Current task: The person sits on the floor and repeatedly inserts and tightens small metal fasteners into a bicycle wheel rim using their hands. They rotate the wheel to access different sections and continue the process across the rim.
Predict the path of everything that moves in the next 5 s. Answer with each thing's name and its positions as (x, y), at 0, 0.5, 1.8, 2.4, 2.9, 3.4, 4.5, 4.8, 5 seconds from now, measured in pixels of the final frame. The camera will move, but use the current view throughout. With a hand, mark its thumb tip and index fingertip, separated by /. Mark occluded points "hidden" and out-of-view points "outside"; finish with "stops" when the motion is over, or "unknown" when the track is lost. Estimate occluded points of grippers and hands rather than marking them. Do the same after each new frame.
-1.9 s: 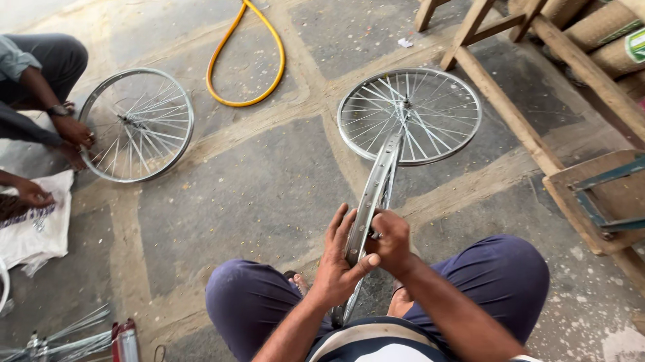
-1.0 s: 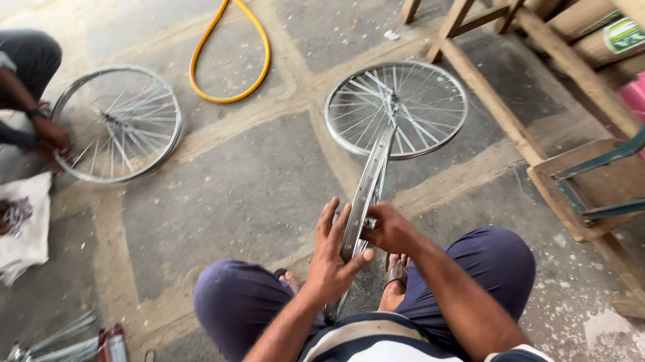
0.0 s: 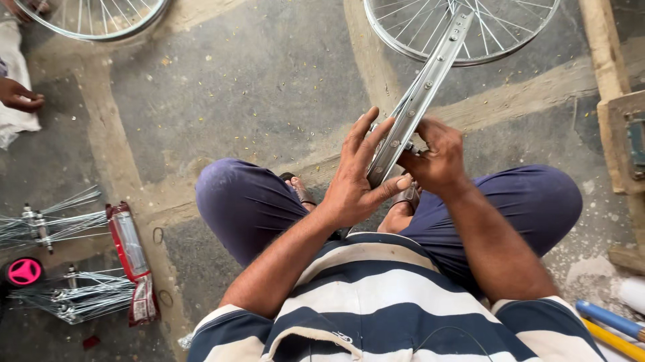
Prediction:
small metal spoke wrench: (409, 147) (418, 143) (411, 150) (418, 123) hidden hidden hidden hidden (392, 153)
left hand: (408, 186)/(384, 120) (407, 183)/(369, 112) (409, 187)/(371, 115) (407, 151)/(393, 78) (396, 187)/(366, 119) (397, 191)/(365, 124) (389, 190)/(352, 125) (387, 189)/(351, 127) (390, 194)/(357, 130)
right hand: (395, 147)/(404, 127) (398, 145)/(401, 130) (386, 139)/(410, 136) (423, 132)/(423, 121) (400, 144)/(396, 128) (392, 154)/(398, 138) (397, 151)/(388, 127) (377, 154)/(386, 136) (371, 163)/(365, 142)

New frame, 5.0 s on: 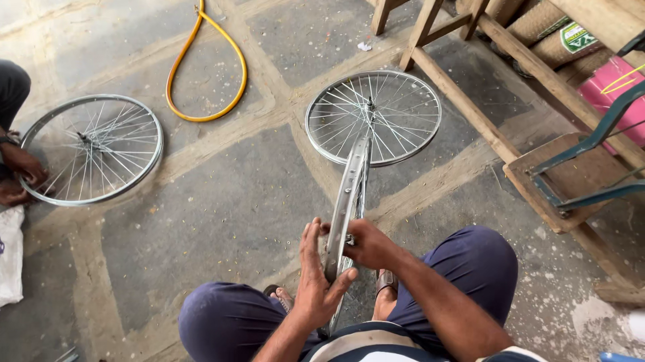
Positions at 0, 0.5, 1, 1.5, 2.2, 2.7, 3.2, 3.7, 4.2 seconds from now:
small metal spoke wrench: (350, 239) (353, 235) (356, 231) (359, 226) hidden hidden hidden (355, 235) (355, 208)
left hand: (352, 272)/(313, 227) (352, 268)/(314, 223) (358, 266)/(319, 221) (357, 263)/(318, 217) (352, 265)/(316, 221) (352, 268)/(328, 224) (352, 270)/(321, 223) (352, 264)/(318, 219) (347, 251)/(323, 206)
right hand: (335, 252)/(325, 235) (349, 245)/(333, 229) (354, 236)/(348, 222) (345, 235)/(344, 218) (357, 238)/(339, 228) (359, 230)/(340, 224) (352, 242)/(337, 230) (334, 238)/(348, 227) (361, 218)/(362, 209)

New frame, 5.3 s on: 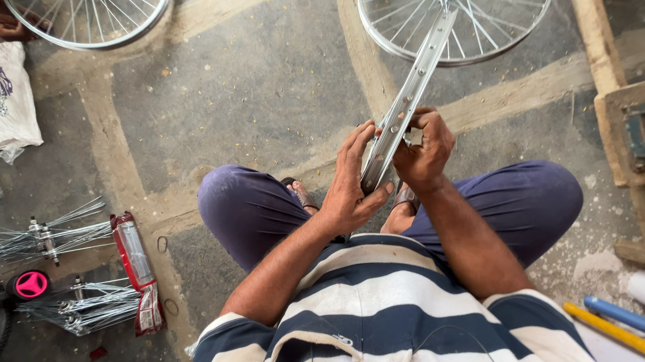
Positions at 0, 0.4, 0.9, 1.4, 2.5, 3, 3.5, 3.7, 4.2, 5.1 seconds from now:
silver spoked bicycle wheel: (393, 133) (393, 135) (392, 136) (387, 140) (372, 120) (384, 111) (367, 120) (366, 119) (364, 117) (385, 102)
small metal spoke wrench: (413, 137) (429, 117) (423, 137) (462, 106) hidden hidden hidden hidden hidden hidden
left hand: (389, 189)/(371, 130) (394, 186)/(371, 129) (394, 187)/(374, 131) (384, 183)/(378, 133) (343, 110)/(348, 122) (341, 107)/(345, 119) (334, 113)/(342, 126) (334, 113)/(342, 126) (333, 112)/(342, 124) (345, 103)/(349, 119)
right hand: (389, 128)/(410, 120) (429, 118)/(432, 108) (418, 135)/(411, 131) (461, 101)/(456, 85) (393, 106)/(395, 114) (401, 96)/(393, 110) (389, 104)/(391, 115) (388, 103)/(392, 115) (387, 101)/(389, 118) (391, 91)/(387, 99)

